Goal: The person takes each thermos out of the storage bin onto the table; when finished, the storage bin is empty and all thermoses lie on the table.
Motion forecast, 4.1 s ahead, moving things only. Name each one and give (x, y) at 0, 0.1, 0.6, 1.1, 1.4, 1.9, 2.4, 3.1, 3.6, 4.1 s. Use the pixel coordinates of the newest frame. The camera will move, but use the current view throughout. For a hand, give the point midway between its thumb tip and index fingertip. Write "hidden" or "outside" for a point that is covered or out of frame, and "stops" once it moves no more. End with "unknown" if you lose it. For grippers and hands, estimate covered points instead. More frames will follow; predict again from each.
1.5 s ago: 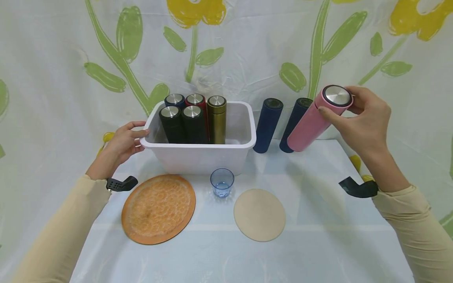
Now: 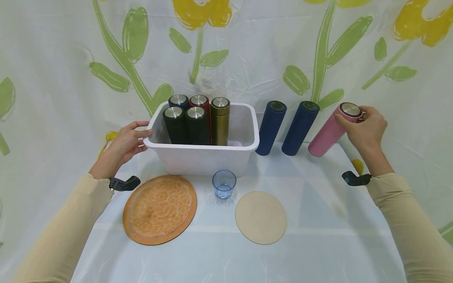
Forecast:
pink thermos: (333, 130) (333, 130) (328, 131) stops
right hand: (348, 111) (347, 110) (339, 111) (335, 109) (335, 108) (337, 110) (339, 102) (336, 86) (312, 79) (288, 78)

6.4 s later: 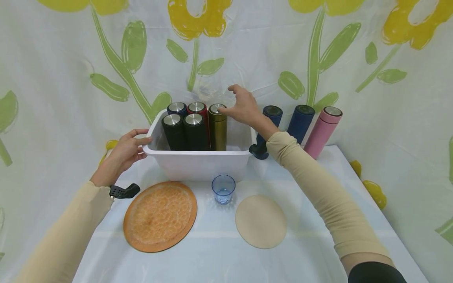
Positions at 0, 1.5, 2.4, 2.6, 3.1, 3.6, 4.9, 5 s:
gold thermos: (218, 129) (219, 130) (224, 119) (225, 116) (232, 106) (245, 97) (294, 107) (298, 108)
right hand: (222, 98) (216, 115) (220, 100) (222, 97) (234, 88) (252, 78) (312, 93) (317, 94)

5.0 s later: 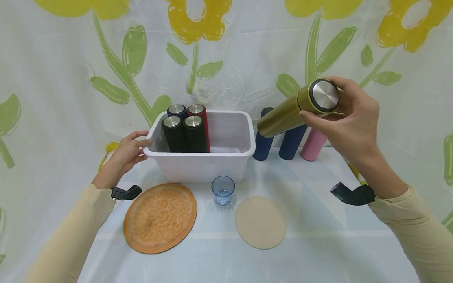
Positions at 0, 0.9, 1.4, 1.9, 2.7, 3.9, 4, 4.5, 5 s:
gold thermos: (294, 111) (340, 122) hidden (372, 128) (358, 130) (347, 137) (345, 137) (345, 136) (355, 143)
right hand: (312, 98) (341, 114) (355, 115) (365, 116) (364, 114) (356, 119) (355, 119) (357, 119) (363, 116)

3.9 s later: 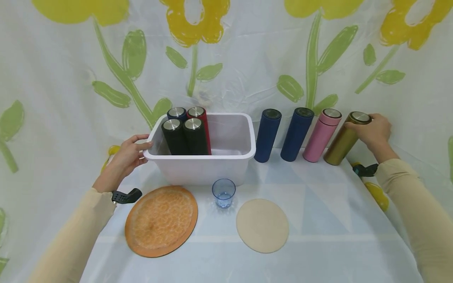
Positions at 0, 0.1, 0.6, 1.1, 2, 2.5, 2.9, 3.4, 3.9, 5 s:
right hand: (359, 120) (358, 119) (360, 119) (367, 117) (337, 110) (308, 119) (276, 128) (251, 128) (235, 128) (208, 127)

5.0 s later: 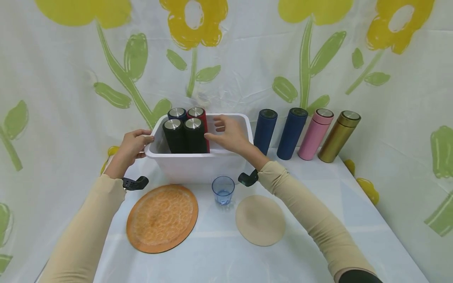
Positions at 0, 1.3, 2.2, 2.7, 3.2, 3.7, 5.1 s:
black thermos: (195, 138) (195, 139) (199, 141) (202, 141) (202, 135) (203, 129) (232, 111)
right hand: (208, 127) (193, 128) (193, 134) (196, 132) (197, 124) (198, 114) (232, 97)

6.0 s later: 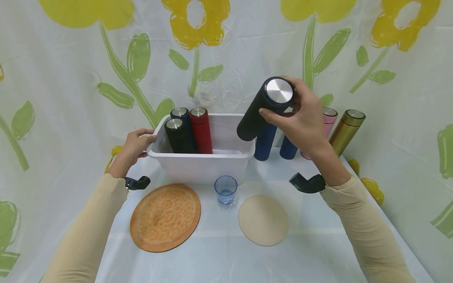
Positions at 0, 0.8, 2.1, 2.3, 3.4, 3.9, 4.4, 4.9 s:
black thermos: (261, 111) (280, 121) (269, 152) stops
right hand: (268, 96) (287, 108) (272, 135) (270, 135) (267, 134) (274, 127) (265, 118) (250, 109)

